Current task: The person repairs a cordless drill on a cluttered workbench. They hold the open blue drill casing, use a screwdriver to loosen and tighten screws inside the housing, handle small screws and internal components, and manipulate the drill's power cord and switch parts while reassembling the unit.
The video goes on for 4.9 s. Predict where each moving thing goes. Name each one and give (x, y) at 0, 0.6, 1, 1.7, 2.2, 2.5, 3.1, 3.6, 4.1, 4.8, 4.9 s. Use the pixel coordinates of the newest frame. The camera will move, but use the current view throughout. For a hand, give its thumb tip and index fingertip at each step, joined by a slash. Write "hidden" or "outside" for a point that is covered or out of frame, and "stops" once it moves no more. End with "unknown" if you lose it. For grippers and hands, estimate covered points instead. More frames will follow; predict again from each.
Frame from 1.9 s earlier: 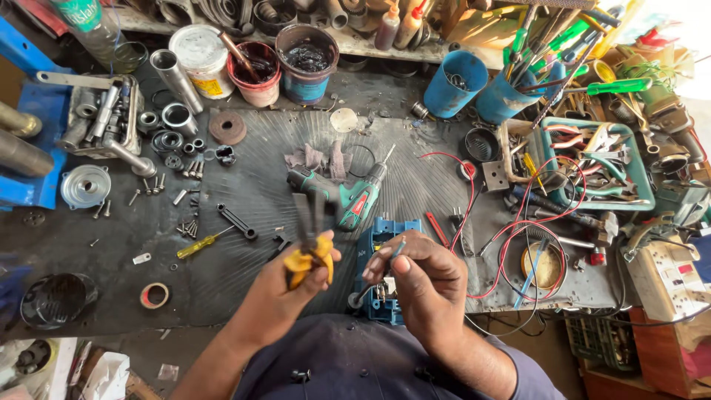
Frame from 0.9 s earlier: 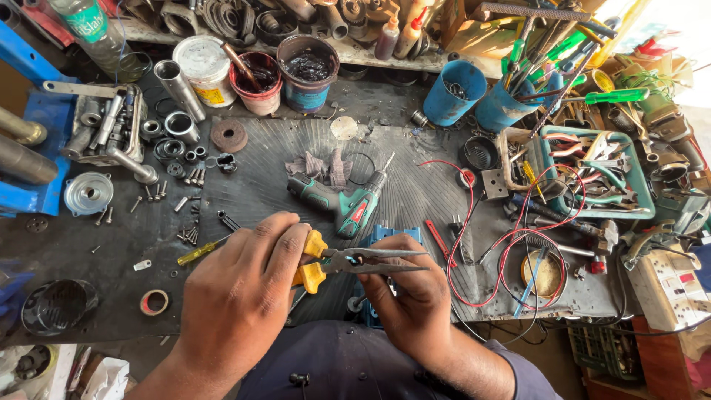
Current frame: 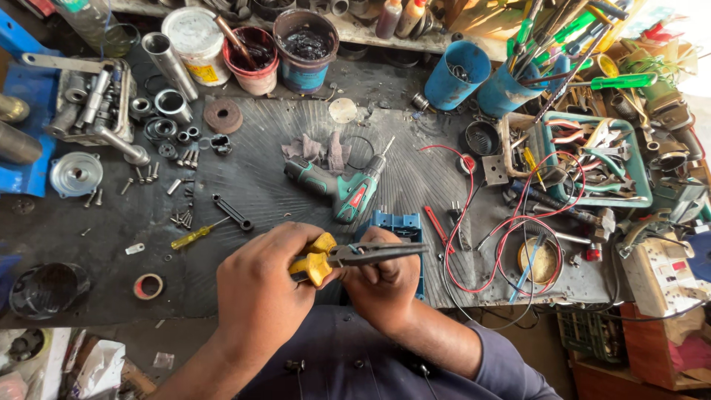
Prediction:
yellow-handled long-nose pliers: (333, 257) (331, 263) (334, 252) (270, 223) (280, 220) (310, 246) (302, 225) (332, 245) (316, 234) (323, 228) (327, 226)
dark power cord with stripped ends: (351, 258) (353, 263) (353, 249) (362, 282) (402, 247) (381, 248) (363, 256) (353, 255) (358, 249) (366, 240) (362, 240)
left hand: (339, 263)/(317, 242) (329, 259)/(311, 239) (336, 249)/(314, 225) (334, 252)/(310, 225) (314, 242)/(312, 215) (353, 256)/(345, 239) (328, 249)/(333, 228) (301, 228)/(323, 192) (349, 244)/(341, 227) (303, 215)/(306, 166) (308, 212)/(314, 167)
right hand: (336, 259)/(366, 272) (336, 263)/(365, 277) (344, 250)/(362, 263) (331, 254)/(363, 271) (397, 255)/(400, 245) (384, 262)/(384, 247) (375, 255)/(375, 249) (344, 259)/(353, 254) (325, 258)/(377, 262) (376, 244)/(368, 253) (367, 245)/(353, 248)

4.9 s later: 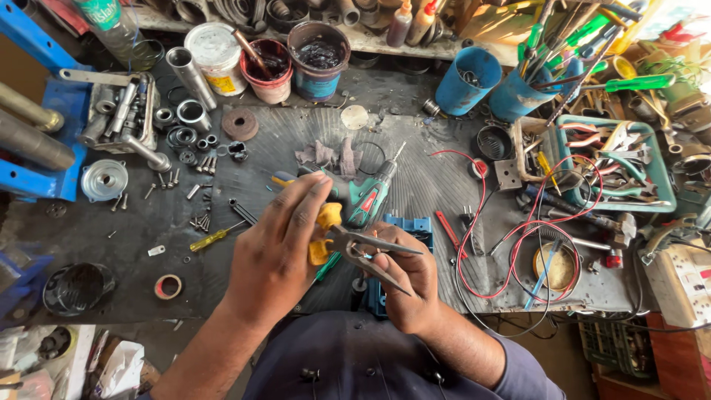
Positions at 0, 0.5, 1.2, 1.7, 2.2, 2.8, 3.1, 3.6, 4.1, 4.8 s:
yellow-handled long-nose pliers: (338, 238) (341, 245) (305, 239) (283, 240) (270, 216) stops
dark power cord with stripped ends: (373, 251) (371, 251) (389, 266) (397, 229) (385, 260) (380, 305) (381, 307) (382, 325) (382, 328) (413, 300)
left hand: (320, 223)/(324, 180) (319, 226)/(328, 204) (333, 236)/(325, 229) (289, 253)/(266, 230) (389, 282)/(381, 254) (380, 305)/(383, 299) (382, 308)/(383, 300) (378, 318)/(387, 315) (379, 319)/(388, 319) (407, 295)/(416, 292)
right hand: (379, 257)/(365, 260) (374, 258)/(378, 265) (340, 252)/(388, 267) (396, 234)/(377, 221) (390, 268)/(400, 262) (398, 324)/(394, 307) (396, 307)/(405, 299) (406, 328)/(395, 329) (394, 336)/(401, 324) (423, 306)/(430, 298)

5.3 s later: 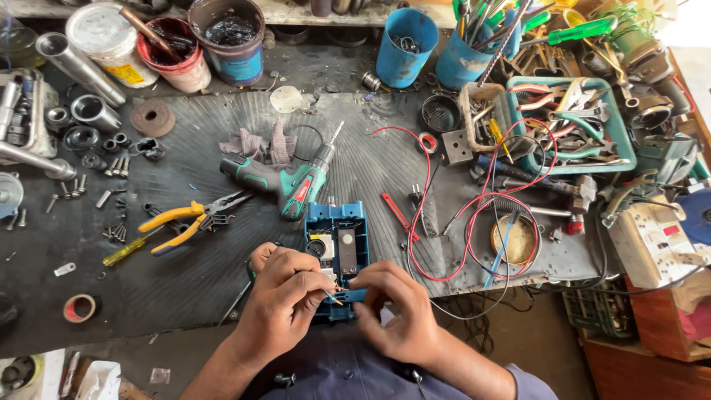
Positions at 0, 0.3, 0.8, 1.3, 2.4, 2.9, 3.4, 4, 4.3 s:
dark power cord with stripped ends: (332, 294) (339, 296) (334, 291) (339, 292) (342, 296) (348, 300) (353, 301) (313, 266) (288, 265)
left hand: (332, 289)/(330, 285) (339, 292)/(335, 287) (338, 287)/(333, 283) (342, 290)/(337, 287) (344, 291)/(339, 286) (350, 299)/(344, 290) (354, 305)/(350, 290) (304, 269)/(303, 257) (300, 264)/(292, 259)
right hand: (365, 307)/(359, 285) (357, 292)/(354, 282) (382, 275)/(381, 306) (352, 290)/(357, 282) (364, 292)/(353, 294) (362, 295)/(360, 293) (364, 293)/(363, 291) (371, 259)/(363, 246) (365, 265)/(361, 263)

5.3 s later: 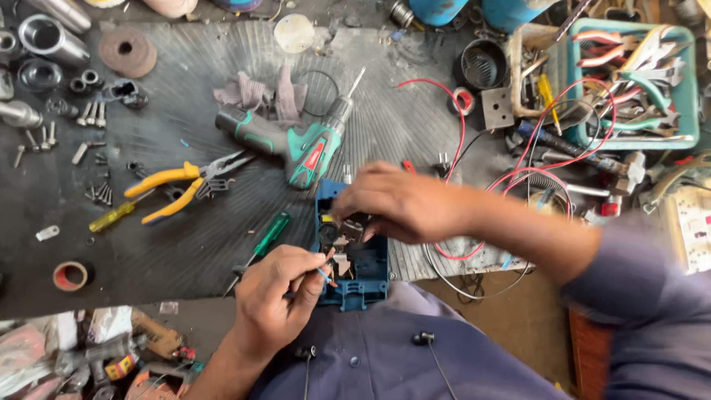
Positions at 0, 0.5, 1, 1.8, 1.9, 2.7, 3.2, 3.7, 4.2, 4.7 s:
dark power cord with stripped ends: (322, 270) (362, 260) (217, 234) (175, 194) stops
green-handled screwdriver: (261, 247) (261, 247) (261, 247) (310, 190) (330, 170) (385, 151) (389, 154) (400, 154) (386, 149) (365, 141)
dark trigger switch block: (351, 230) (372, 232) (367, 238) stops
left hand: (324, 268)/(320, 252) (354, 264)/(350, 252) (201, 190)/(193, 169) (303, 186)/(269, 121) (325, 161)/(299, 85) (398, 146)/(382, 84) (412, 116)/(417, 79) (427, 136)/(428, 65) (431, 132)/(401, 77) (381, 126)/(380, 53)
right hand: (363, 240)/(337, 218) (368, 239)/(357, 223) (370, 244)/(355, 225) stops

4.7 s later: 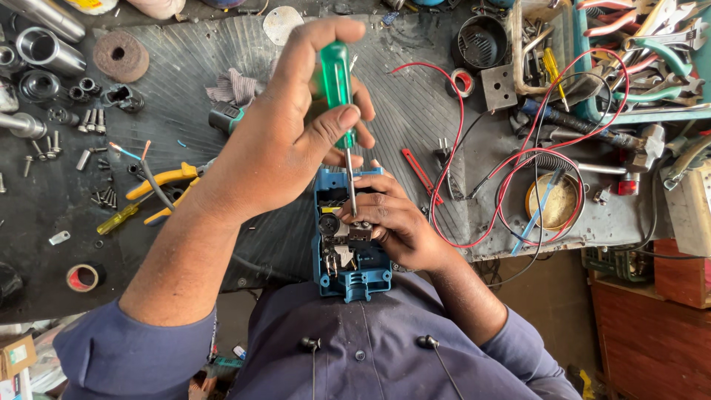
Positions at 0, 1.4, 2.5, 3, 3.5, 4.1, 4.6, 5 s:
dark power cord with stripped ends: (159, 192) (159, 192) (363, 257) (362, 251) (364, 243) stops
green-handled screwdriver: (343, 128) (48, 177) (337, 283) (340, 279) (347, 271) stops
left hand: (362, 110)/(356, 34) (63, 104)/(46, 97) (358, 263)/(346, 257) (357, 257)/(348, 249) (360, 249)/(344, 248) (363, 255)/(357, 244) stops

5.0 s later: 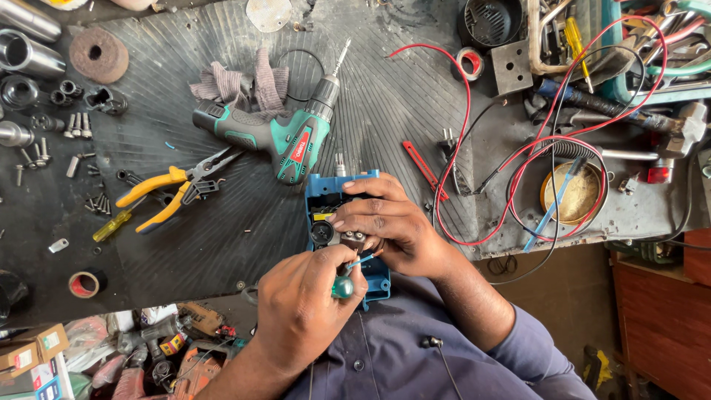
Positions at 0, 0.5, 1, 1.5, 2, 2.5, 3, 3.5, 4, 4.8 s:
dark power cord with stripped ends: (358, 260) (360, 258) (368, 260) (366, 262) (361, 262) (362, 260) (319, 268) (304, 270) (331, 264) (304, 266)
green-handled screwdriver: (341, 288) (339, 286) (324, 286) (323, 287) (334, 291) (342, 288) (268, 279) (254, 148) (339, 157) (368, 162)
left hand: (359, 264)/(347, 256) (358, 262)/(349, 251) (344, 272)/(356, 246) (350, 268)/(358, 232) (348, 257)/(345, 255) (352, 262)/(350, 251) (328, 281)/(297, 221) (260, 136)/(172, 27) (370, 144)/(328, 69) (397, 114)/(397, 93)
right hand: (356, 245)/(340, 226) (360, 242)/(341, 226) (361, 242)/(341, 227) (359, 243)/(342, 227) (361, 244)/(341, 226) (362, 243)/(340, 226) (357, 245)/(338, 222) (353, 268)/(338, 223) (348, 268)/(339, 232) (351, 260)/(339, 228)

